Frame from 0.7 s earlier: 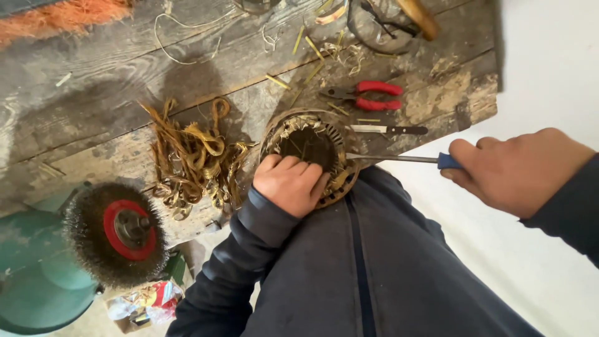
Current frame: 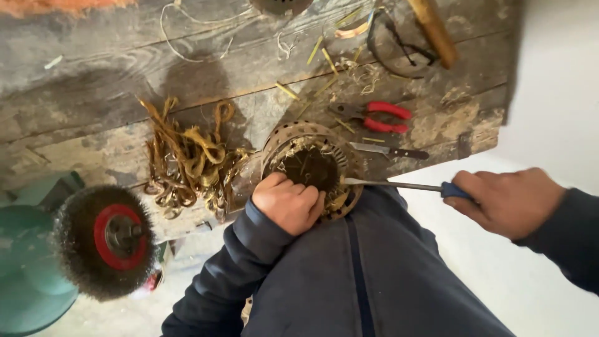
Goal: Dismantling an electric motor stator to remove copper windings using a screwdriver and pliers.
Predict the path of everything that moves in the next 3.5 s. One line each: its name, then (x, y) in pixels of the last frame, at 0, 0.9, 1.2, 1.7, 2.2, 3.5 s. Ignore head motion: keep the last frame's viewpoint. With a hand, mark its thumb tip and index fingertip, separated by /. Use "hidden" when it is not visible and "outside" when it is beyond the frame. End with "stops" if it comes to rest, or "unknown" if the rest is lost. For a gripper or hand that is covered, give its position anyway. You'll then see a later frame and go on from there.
blue-handled screwdriver: (426, 187) (424, 193) (419, 186) (421, 188) (434, 191) (408, 178)
bundle of copper windings: (337, 200) (337, 200) (337, 200) (337, 200) (337, 200) (349, 191)
left hand: (321, 194)/(305, 205) (324, 196)/(304, 209) (323, 197)/(305, 207) (323, 195)/(305, 206) (322, 192)/(305, 204) (348, 212)/(344, 169)
right hand: (452, 208)/(458, 190) (450, 214)/(475, 200) (447, 206)/(472, 193) (445, 206)/(468, 195) (458, 211)/(480, 212) (421, 192)/(432, 177)

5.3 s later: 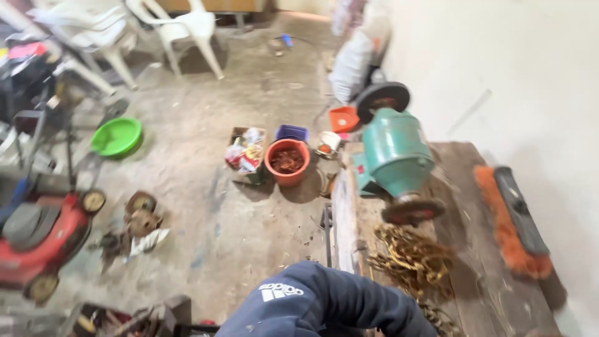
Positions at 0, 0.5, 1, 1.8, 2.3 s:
bundle of copper windings: hidden hidden hidden (467, 281) (467, 322)

